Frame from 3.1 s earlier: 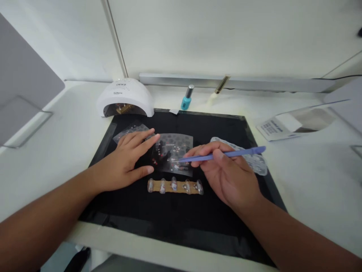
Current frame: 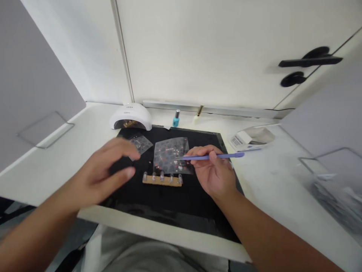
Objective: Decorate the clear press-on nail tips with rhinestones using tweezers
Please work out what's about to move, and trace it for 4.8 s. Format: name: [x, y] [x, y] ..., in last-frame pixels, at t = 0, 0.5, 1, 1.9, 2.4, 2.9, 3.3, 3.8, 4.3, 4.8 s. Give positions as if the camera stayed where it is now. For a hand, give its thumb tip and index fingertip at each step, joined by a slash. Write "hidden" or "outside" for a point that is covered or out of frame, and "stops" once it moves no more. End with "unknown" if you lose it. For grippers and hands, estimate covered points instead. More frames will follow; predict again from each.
purple tweezers: [210, 157] [213, 163] [222, 168] [223, 170] [221, 168] [222, 170] stops
clear nail sticker sheet: [172, 156] [175, 167] [181, 153] stops
left hand: [164, 180]/[173, 163] [192, 162]/[195, 136] [200, 169]/[202, 155] [198, 170]/[204, 164] [198, 170]/[204, 163] [199, 172]/[204, 165] [199, 170]/[203, 168] stops
right hand: [245, 151]/[233, 157] [242, 155]/[229, 163] [242, 163]/[227, 162] [238, 171]/[223, 167] [235, 166]/[222, 163] [235, 169]/[220, 165] [233, 168]/[220, 165] [234, 168]/[221, 166] [236, 170]/[222, 167] [236, 171]/[223, 168]

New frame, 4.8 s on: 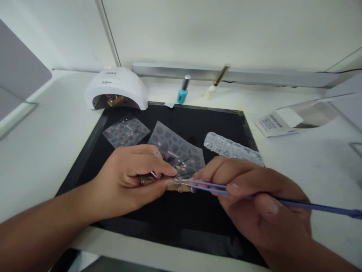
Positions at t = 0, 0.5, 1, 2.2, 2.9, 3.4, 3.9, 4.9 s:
purple tweezers: [260, 197] [259, 194] [258, 194] [249, 164] [225, 161] [248, 167] [236, 172] [235, 168]
clear nail sticker sheet: [175, 151] [174, 151] [174, 151] [154, 134] stops
left hand: [204, 180]/[208, 177] [203, 179]/[207, 177] [203, 179]/[206, 178] [188, 147]/[188, 141] [173, 146]/[176, 144] [198, 192]/[207, 172] [212, 192]/[209, 179] [203, 196]/[209, 184]
right hand: [289, 200]/[261, 197] [284, 191]/[258, 191] [284, 195]/[256, 188] [267, 158]/[255, 163] [245, 158]/[239, 164] [274, 162]/[263, 170] [250, 165]/[244, 171] [239, 166]/[238, 171]

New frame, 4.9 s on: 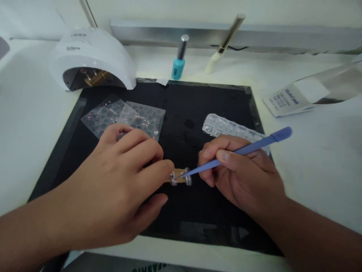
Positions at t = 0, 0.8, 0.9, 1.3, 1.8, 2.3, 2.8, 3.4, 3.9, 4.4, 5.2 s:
purple tweezers: [233, 156] [235, 155] [235, 155] [236, 156] [237, 156] [237, 156] [245, 154] [257, 138] [260, 134] stops
left hand: [195, 188]/[203, 175] [197, 193]/[201, 182] [197, 193]/[201, 182] [197, 193]/[205, 181] [200, 198]/[199, 192] [202, 202]/[202, 192] [201, 198]/[203, 190] [202, 174]/[213, 181] [198, 177]/[215, 180] [197, 177]/[215, 182] [197, 176]/[212, 181]
right hand: [238, 152]/[237, 159] [239, 152]/[237, 159] [238, 152]/[237, 158] [239, 153]/[237, 159] [239, 153]/[237, 160] [238, 151]/[236, 160] [244, 146]/[244, 156] [274, 130]/[274, 137] [275, 129]/[275, 136] [277, 126]/[277, 134] [280, 125]/[278, 134]

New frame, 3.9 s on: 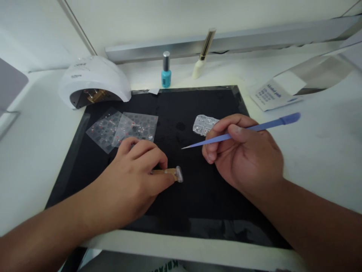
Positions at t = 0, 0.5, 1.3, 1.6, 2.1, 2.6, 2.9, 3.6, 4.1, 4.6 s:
purple tweezers: [240, 133] [240, 132] [239, 131] [238, 131] [239, 132] [229, 130] [231, 131] [229, 136] [245, 168] [242, 178]
clear nail sticker sheet: [136, 131] [136, 131] [136, 131] [136, 131] [136, 131] [128, 133] [129, 134] [138, 135] [135, 139] [142, 160]
left hand: [193, 176]/[209, 178] [192, 176]/[208, 180] [190, 175]/[204, 178] [191, 179]/[203, 181] [160, 145]/[168, 138] [159, 128]/[161, 120] [173, 139]/[165, 116] [176, 143]/[176, 110] [181, 152]/[155, 86] [186, 166]/[155, 93]
right hand: [252, 127]/[251, 133] [254, 124]/[253, 131] [255, 123]/[253, 131] [256, 122]/[253, 130] [258, 121]/[256, 130] [258, 118]/[247, 129] [262, 116]/[252, 125] [265, 120]/[248, 128] [301, 161]/[264, 161] [297, 177]/[258, 173]

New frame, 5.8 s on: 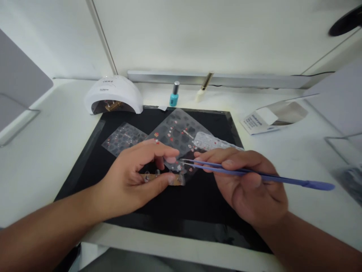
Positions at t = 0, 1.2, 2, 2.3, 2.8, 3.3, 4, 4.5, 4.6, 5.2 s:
purple tweezers: [252, 175] [262, 178] [268, 192] [266, 194] [260, 191] [257, 188] [261, 194] [262, 196] [262, 196] [257, 196]
clear nail sticker sheet: [180, 144] [180, 145] [179, 154] [178, 155] [177, 156] [176, 158] [179, 155] [180, 157] [180, 157] [182, 155]
left hand: [204, 176]/[212, 157] [204, 182]/[215, 159] [202, 175]/[213, 168] [202, 175]/[213, 169] [203, 176]/[213, 173] [200, 174]/[211, 174] stops
right hand: [284, 176]/[258, 169] [301, 182]/[268, 175] [288, 196]/[261, 188] [281, 199]/[257, 190] [277, 197]/[250, 187] [273, 191]/[247, 183] [269, 196]/[245, 185] [271, 202]/[247, 189] [272, 202]/[247, 189] [275, 206]/[249, 190]

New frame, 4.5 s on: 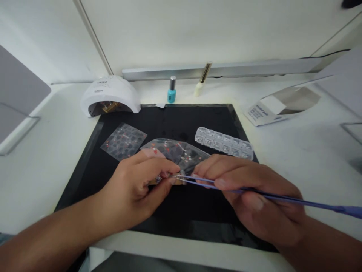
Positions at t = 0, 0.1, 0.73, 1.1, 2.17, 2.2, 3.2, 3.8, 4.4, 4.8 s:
purple tweezers: [266, 196] [265, 196] [259, 195] [260, 197] [260, 198] [260, 197] [261, 194] [262, 202] [255, 197] [255, 196]
clear nail sticker sheet: [175, 158] [175, 158] [176, 155] [176, 158] [179, 160] [179, 160] [180, 152] [181, 155] [177, 160] [178, 161]
right hand: [277, 201]/[248, 188] [277, 201]/[248, 188] [281, 206]/[250, 189] [282, 210]/[251, 194] [284, 211]/[249, 197] [284, 209]/[249, 196] [289, 197]/[255, 190] [290, 216]/[254, 198] [283, 208]/[250, 194] [282, 206]/[249, 192]

